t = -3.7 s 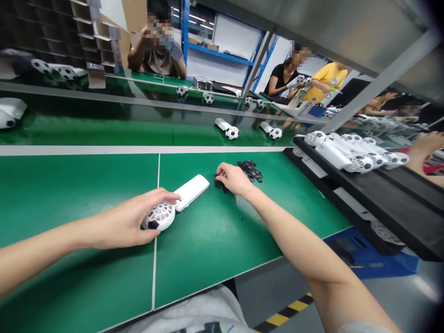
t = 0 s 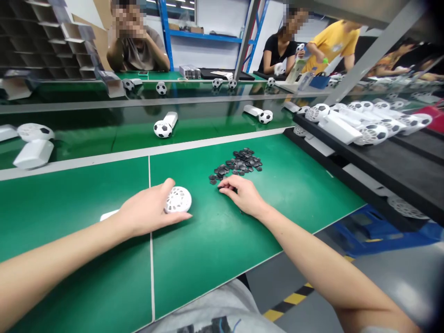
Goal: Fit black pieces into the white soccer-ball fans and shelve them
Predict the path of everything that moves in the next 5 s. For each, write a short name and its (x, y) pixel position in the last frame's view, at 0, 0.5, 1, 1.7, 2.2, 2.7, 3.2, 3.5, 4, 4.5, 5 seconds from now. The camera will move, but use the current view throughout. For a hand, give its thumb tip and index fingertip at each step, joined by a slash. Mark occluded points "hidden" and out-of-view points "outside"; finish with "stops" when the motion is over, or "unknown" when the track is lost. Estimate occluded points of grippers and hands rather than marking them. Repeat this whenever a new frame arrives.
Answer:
white soccer-ball fan: (169, 203) (182, 201) (182, 198) (182, 198) (182, 197) (181, 196) (183, 198) (178, 200) (174, 192) stops
small black plastic piece: (221, 188) (203, 203) (204, 233) (195, 219) (189, 209) (184, 206) (189, 208) (182, 209) (171, 200) stops
small black plastic piece: hidden hidden hidden hidden hidden hidden hidden (225, 177) (212, 192) (185, 207) (183, 205)
left hand: (189, 214)/(172, 197) (190, 216)/(191, 184) (192, 212)/(191, 179) (190, 211)/(191, 180) (191, 215)/(191, 181) (193, 211)/(191, 181) (192, 211)/(192, 184) (176, 205)/(192, 183) (164, 196)/(190, 183) (187, 217)/(189, 183) (187, 209)/(190, 184)
right hand: (222, 189)/(219, 189) (209, 202)/(206, 204) (206, 230)/(206, 227) (211, 232)/(209, 236) (193, 211)/(189, 212) (190, 206)/(186, 204) (200, 197)/(198, 184) (225, 179)/(228, 176) (215, 193)/(211, 192) (190, 209)/(189, 210) (188, 206)/(187, 190)

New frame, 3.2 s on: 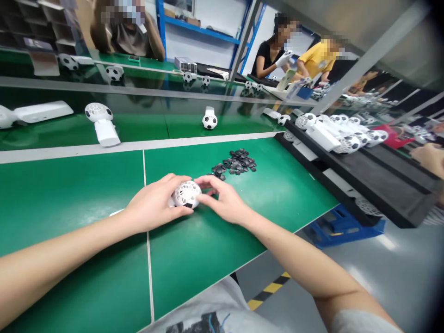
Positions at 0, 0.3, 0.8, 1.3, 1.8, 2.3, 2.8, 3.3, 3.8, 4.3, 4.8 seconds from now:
white soccer-ball fan: (182, 195) (180, 198) (176, 190) (170, 193) (170, 189) (173, 185) (172, 186) (177, 193) (175, 192) stops
small black plastic piece: (189, 205) (181, 206) (169, 197) (166, 200) (168, 199) hidden hidden hidden hidden hidden hidden
small black plastic piece: hidden (222, 175) (212, 190) (186, 205) (183, 202) (183, 203) (179, 205) (162, 211) hidden hidden hidden
small black plastic piece: hidden hidden hidden hidden hidden hidden (217, 174) (205, 194) (183, 214) (179, 213) (174, 213)
left hand: (191, 208)/(191, 181) (174, 202)/(191, 180) (162, 193)/(189, 180) (187, 214)/(189, 179) (187, 206)/(189, 181) (186, 206)/(189, 183) (188, 211)/(186, 184) (176, 219)/(190, 195) (179, 220)/(188, 188) stops
right hand: (200, 195)/(198, 181) (222, 177)/(225, 174) (215, 191)/(211, 190) (192, 206)/(190, 208) (189, 203)/(188, 187) (193, 193)/(195, 183) (219, 177)/(219, 175) (209, 193)/(204, 194) (187, 214)/(187, 213) (178, 215)/(187, 209) (216, 169)/(212, 168)

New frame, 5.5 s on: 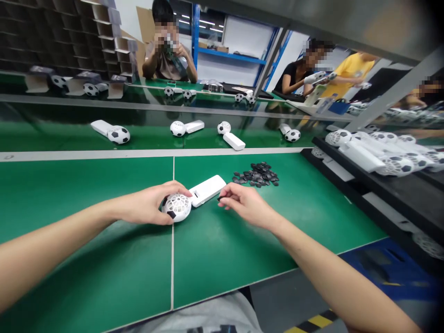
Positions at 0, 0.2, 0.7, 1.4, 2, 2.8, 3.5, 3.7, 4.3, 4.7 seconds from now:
white soccer-ball fan: (191, 199) (188, 200) (185, 197) (180, 128) (205, 129) stops
white soccer-ball fan: (186, 127) (186, 127) (186, 127) (186, 127) (228, 122) (212, 209) (207, 200) (204, 200) (201, 198) (201, 198)
small black plastic piece: (220, 198) (200, 207) (187, 212) hidden hidden hidden hidden hidden hidden hidden
small black plastic piece: hidden hidden hidden hidden hidden (234, 189) (225, 201) (224, 201) (219, 201) (212, 206)
left hand: (173, 219)/(193, 197) (174, 219)/(191, 196) (188, 216)/(191, 200) (177, 144)/(173, 137) (210, 136)/(212, 127) (179, 227)/(201, 211) (207, 207)/(215, 180) stops
right hand: (223, 199)/(220, 198) (206, 210)/(200, 209) (190, 211)/(189, 214) (253, 190)/(253, 183) (247, 200)/(241, 190) (237, 194)/(233, 193) (231, 201)/(224, 199) (228, 202)/(224, 202) (223, 204)/(215, 202) (215, 208)/(211, 208)

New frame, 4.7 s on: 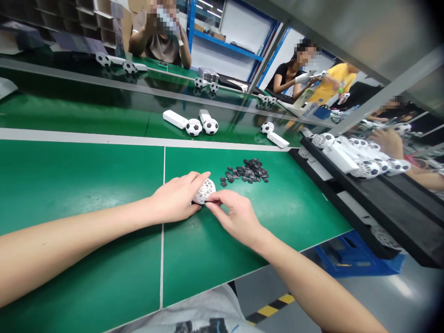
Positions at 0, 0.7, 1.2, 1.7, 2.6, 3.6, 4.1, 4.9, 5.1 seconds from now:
white soccer-ball fan: (198, 193) (198, 193) (192, 190) (190, 189) (189, 189) (185, 186) stops
small black plastic piece: (206, 202) (202, 203) (190, 200) (186, 199) (184, 198) hidden hidden hidden hidden
small black plastic piece: hidden hidden (236, 176) (230, 176) (208, 202) (191, 204) (181, 204) hidden hidden
small black plastic piece: hidden hidden hidden hidden hidden (228, 174) (223, 178) (187, 205) (186, 205)
left hand: (202, 203)/(210, 175) (206, 202)/(211, 177) (185, 198)/(201, 181) (180, 195)/(203, 179) (202, 210)/(205, 178) (198, 215)/(198, 182) (196, 210)/(199, 184) (191, 210)/(201, 179) (188, 209)/(199, 178)
right hand: (209, 204)/(206, 203) (204, 204)/(210, 183) (237, 178)/(236, 178) (233, 180)/(229, 178) (213, 201)/(208, 205) (228, 177)/(228, 175) (227, 184)/(221, 182) (188, 208)/(193, 201) (187, 208)/(194, 201)

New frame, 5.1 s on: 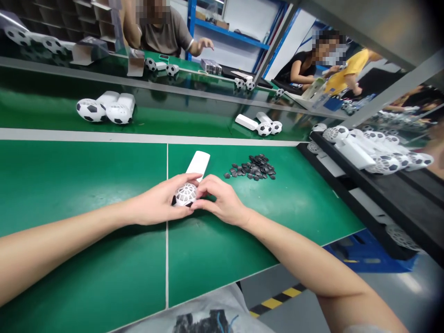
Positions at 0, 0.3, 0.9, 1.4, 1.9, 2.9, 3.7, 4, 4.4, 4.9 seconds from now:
white soccer-ball fan: (191, 183) (189, 183) (192, 182) (185, 186) (181, 186) (193, 170) (253, 121) stops
white soccer-ball fan: (121, 108) (121, 108) (121, 108) (121, 108) (121, 108) (121, 108) (195, 115) (202, 138) (216, 198) (213, 193)
small black plastic piece: (190, 204) (187, 205) (189, 204) (162, 196) (163, 195) hidden hidden hidden hidden hidden
small black plastic piece: hidden hidden hidden (224, 178) (180, 199) (181, 185) hidden hidden hidden hidden
small black plastic piece: hidden hidden hidden hidden hidden hidden hidden (234, 175) (240, 196) (234, 204)
left hand: (192, 208)/(202, 176) (191, 210)/(203, 177) (193, 212)/(204, 185) (167, 205)/(186, 179) (182, 205)/(185, 184) (182, 184)/(187, 169) (189, 124)/(195, 117) (193, 149)/(201, 139) (218, 228)/(214, 193) (210, 204)/(212, 175)
right hand: (191, 207)/(198, 200) (189, 207)/(197, 198) (227, 176)/(224, 177) (226, 180)/(223, 178) (183, 199)/(182, 200) (211, 187)/(213, 182) (234, 177)/(228, 176) (238, 182)/(233, 179) (243, 199)/(237, 198) (238, 205)/(230, 204)

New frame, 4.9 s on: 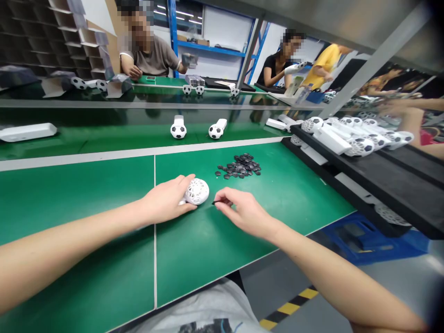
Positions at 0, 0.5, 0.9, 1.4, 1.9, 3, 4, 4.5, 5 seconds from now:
white soccer-ball fan: (190, 193) (183, 198) (180, 197) (183, 191) (182, 186) (176, 186) (181, 183) stops
small black plastic piece: (216, 203) (206, 205) (197, 202) (196, 198) (184, 200) (177, 200) hidden hidden hidden
small black plastic piece: hidden hidden hidden hidden (219, 171) (190, 203) (187, 206) (176, 204) hidden
left hand: (195, 206)/(197, 179) (195, 210)/(198, 175) (199, 207)/(199, 178) (199, 203)/(200, 183) (177, 195)/(198, 179) (195, 211)/(196, 188) (191, 209)/(195, 185) (194, 213)/(195, 191) (192, 205)/(194, 195)
right hand: (219, 203)/(212, 203) (208, 207)/(207, 210) (199, 202)/(200, 202) (200, 198)/(205, 189) (218, 174)/(217, 172) (192, 205)/(191, 188) (224, 167)/(219, 168) (196, 199)/(194, 200) (187, 204)/(195, 199)

